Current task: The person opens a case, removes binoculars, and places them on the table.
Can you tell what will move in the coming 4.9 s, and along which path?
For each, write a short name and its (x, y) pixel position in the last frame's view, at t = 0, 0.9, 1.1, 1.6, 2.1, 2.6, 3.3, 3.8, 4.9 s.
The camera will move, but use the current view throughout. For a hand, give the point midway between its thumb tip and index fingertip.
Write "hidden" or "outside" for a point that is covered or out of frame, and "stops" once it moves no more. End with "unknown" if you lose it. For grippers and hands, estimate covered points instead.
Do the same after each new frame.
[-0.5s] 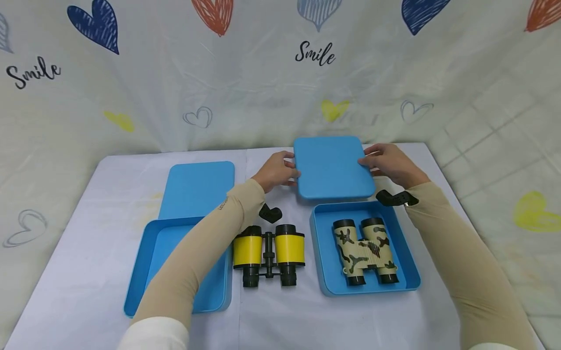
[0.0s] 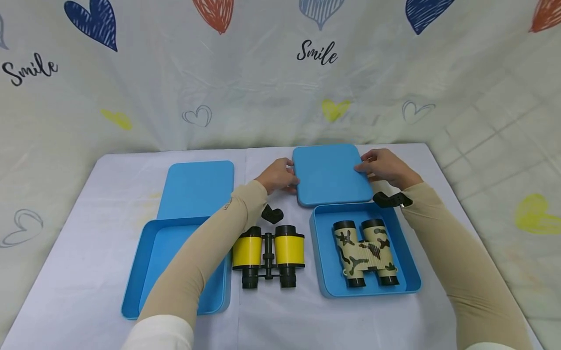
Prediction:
left hand: (304, 173) (306, 176) (307, 172) (312, 169) (325, 194) (327, 223) (327, 245) (330, 248) (320, 250)
right hand: (366, 163) (367, 170) (368, 170) (374, 171) (381, 181) (380, 197) (377, 234) (370, 254) (365, 264)

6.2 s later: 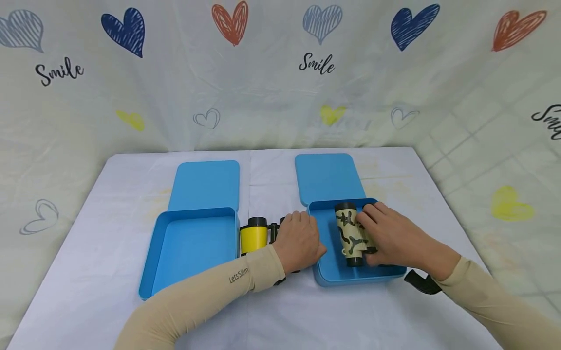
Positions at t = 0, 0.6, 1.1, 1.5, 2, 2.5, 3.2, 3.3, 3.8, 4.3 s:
camouflage binoculars: (364, 233) (378, 220) (387, 216) (394, 214) (404, 212) (412, 210) (417, 212) (417, 213) (414, 219) (414, 221)
right hand: (369, 241) (386, 225) (393, 222) (399, 220) (410, 218) (418, 215) (421, 218) (421, 219) (417, 225) (415, 225)

